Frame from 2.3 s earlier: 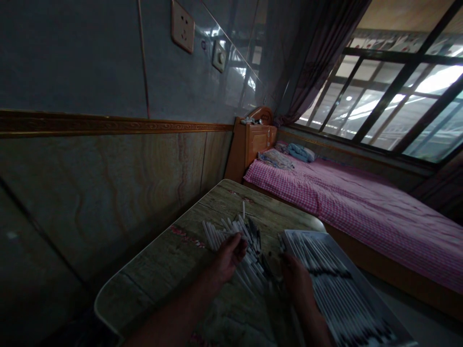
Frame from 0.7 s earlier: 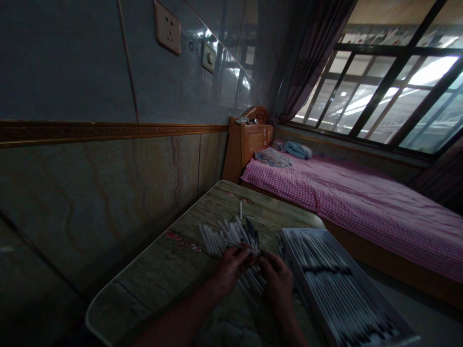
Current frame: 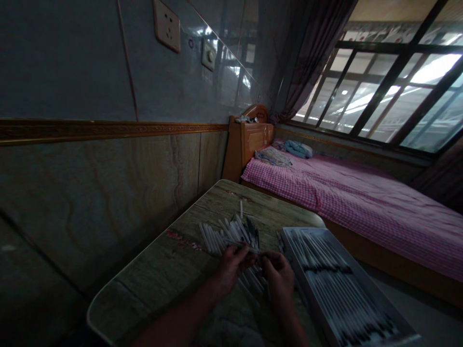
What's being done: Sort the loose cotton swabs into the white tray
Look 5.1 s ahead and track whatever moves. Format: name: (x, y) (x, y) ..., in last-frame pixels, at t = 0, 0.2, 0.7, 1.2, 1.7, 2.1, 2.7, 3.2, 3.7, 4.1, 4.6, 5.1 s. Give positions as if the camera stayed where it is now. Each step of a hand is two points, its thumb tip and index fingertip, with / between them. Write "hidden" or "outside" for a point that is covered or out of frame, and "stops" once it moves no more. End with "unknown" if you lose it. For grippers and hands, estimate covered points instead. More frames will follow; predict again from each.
white pen-like stick: (252, 251) (251, 250) (252, 251) (251, 252) (252, 254) (251, 254) (252, 256) (254, 255) (296, 267) (337, 278) (332, 274) (341, 270)
left hand: (249, 247)/(247, 247) (249, 246)/(246, 246) (250, 248)/(248, 247) (252, 250)/(249, 250) (255, 253)/(251, 253) (256, 254)/(252, 254) (258, 255)/(253, 256) (259, 259)/(254, 260) (272, 256)/(276, 249) (286, 257)/(285, 251) (293, 289)/(291, 273) (262, 271)/(269, 269)
right hand: (263, 256)/(263, 257) (264, 257)/(262, 253) (260, 259)/(260, 257) (261, 261)/(259, 259) (265, 260)/(260, 268) (265, 262)/(262, 271) (266, 263)/(260, 271) (263, 264)/(258, 273) unknown

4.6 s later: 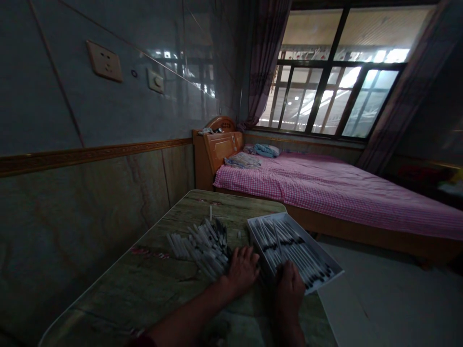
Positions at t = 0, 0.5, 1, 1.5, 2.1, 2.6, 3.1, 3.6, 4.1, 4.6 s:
white pen-like stick: (279, 245) (279, 238) (262, 273) (237, 290) (233, 291) (233, 292) (232, 289) (236, 296) (259, 274) (280, 269)
left hand: (257, 270)/(257, 258) (227, 261)/(233, 258) (236, 265)/(241, 263) (221, 268)/(219, 263) (215, 275)/(212, 271) (215, 275)/(212, 271) (215, 277)/(214, 273) (223, 279)/(221, 276) (216, 274)/(217, 265) (214, 274)/(214, 274)
right hand: (288, 263)/(279, 275) (289, 257)/(279, 266) (270, 296)/(267, 296) (258, 310)/(252, 299) (257, 313)/(251, 301) (258, 317)/(253, 301) (254, 318)/(250, 301) (254, 311)/(249, 310) (273, 294)/(271, 301) (289, 275)/(287, 280)

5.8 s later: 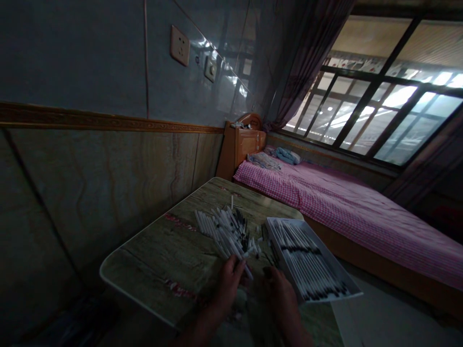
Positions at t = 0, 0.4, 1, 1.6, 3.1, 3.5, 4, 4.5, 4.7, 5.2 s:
white pen-like stick: (245, 267) (239, 261) (236, 258) (234, 258) (234, 258) (240, 263) (234, 251) (238, 253) (240, 255) (241, 256)
thin dark refill: hidden hidden hidden (256, 270) (252, 282) (250, 274) (257, 256) (253, 254) (251, 256) hidden
left hand: (247, 259)/(246, 265) (239, 252)/(239, 257) (237, 251)/(236, 255) (233, 249)/(232, 256) (231, 249)/(230, 255) (242, 255)/(239, 258) (229, 250)/(230, 250) (235, 250)/(232, 252) (237, 252)/(235, 253) (238, 252)/(237, 253)
right hand: (266, 277)/(261, 273) (278, 268)/(273, 268) (276, 276)/(272, 274) (270, 290)/(262, 286) (264, 292)/(254, 291) (262, 286)/(252, 281) (263, 259)/(260, 257) (256, 261)/(253, 262) (255, 262)/(251, 261) (253, 264)/(254, 258)

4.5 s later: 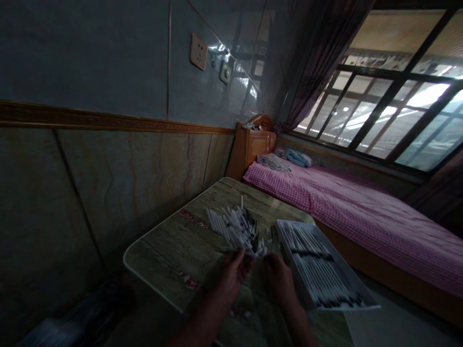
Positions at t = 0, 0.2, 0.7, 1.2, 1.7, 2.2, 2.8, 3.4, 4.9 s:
white pen-like stick: (249, 253) (251, 255) (252, 256) (253, 257) (253, 256) (254, 257) (254, 258) (254, 261) (254, 263)
left hand: (246, 250)/(243, 251) (248, 251)/(246, 253) (249, 252)/(247, 253) (251, 253)/(248, 253) (250, 252)/(246, 254) (251, 253)/(246, 255) (251, 254)/(247, 254) (255, 257)/(248, 257) (259, 261)/(253, 261)
right hand: (266, 262)/(263, 263) (266, 263)/(262, 262) (264, 265)/(264, 259) (264, 268)/(261, 264) (265, 269)/(262, 259) (264, 265)/(262, 260) (263, 267)/(260, 262) (265, 269)/(260, 268) (266, 277)/(260, 278)

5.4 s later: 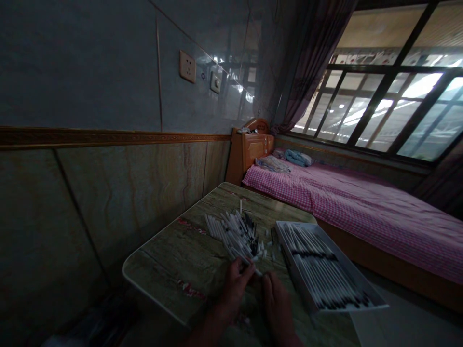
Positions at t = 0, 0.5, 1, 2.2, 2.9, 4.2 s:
white pen-like stick: (252, 267) (254, 267) (287, 252) (256, 255) (255, 255) (310, 243)
left hand: (257, 264)/(252, 265) (261, 268)/(254, 268) (270, 255)/(279, 257) (243, 235)/(242, 232) (248, 238)/(245, 237) (250, 237)/(250, 236)
right hand: (263, 282)/(259, 280) (263, 283)/(258, 284) (290, 270)/(283, 267) (266, 273)/(260, 266) (266, 277)/(260, 268) (314, 251)/(310, 253)

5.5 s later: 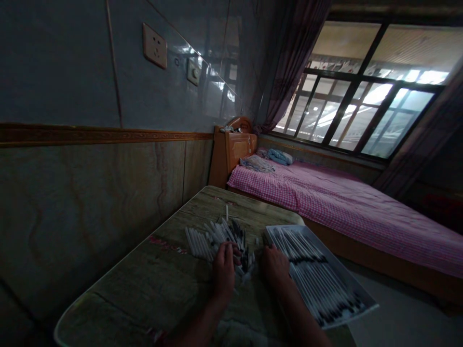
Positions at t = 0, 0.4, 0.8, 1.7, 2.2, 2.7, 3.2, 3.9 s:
left hand: (231, 243)/(236, 247) (232, 243)/(237, 248) (230, 243)/(235, 247) (236, 235)/(237, 233) (223, 224)/(228, 223) (234, 211)/(234, 213) (235, 213)/(236, 216) (224, 236)/(222, 238)
right hand: (268, 256)/(264, 256) (267, 259)/(265, 256) (268, 264)/(269, 262) (263, 260)/(259, 259) (261, 260)/(256, 260) (262, 260)/(256, 259) (264, 260)/(257, 259) (255, 265)/(251, 268)

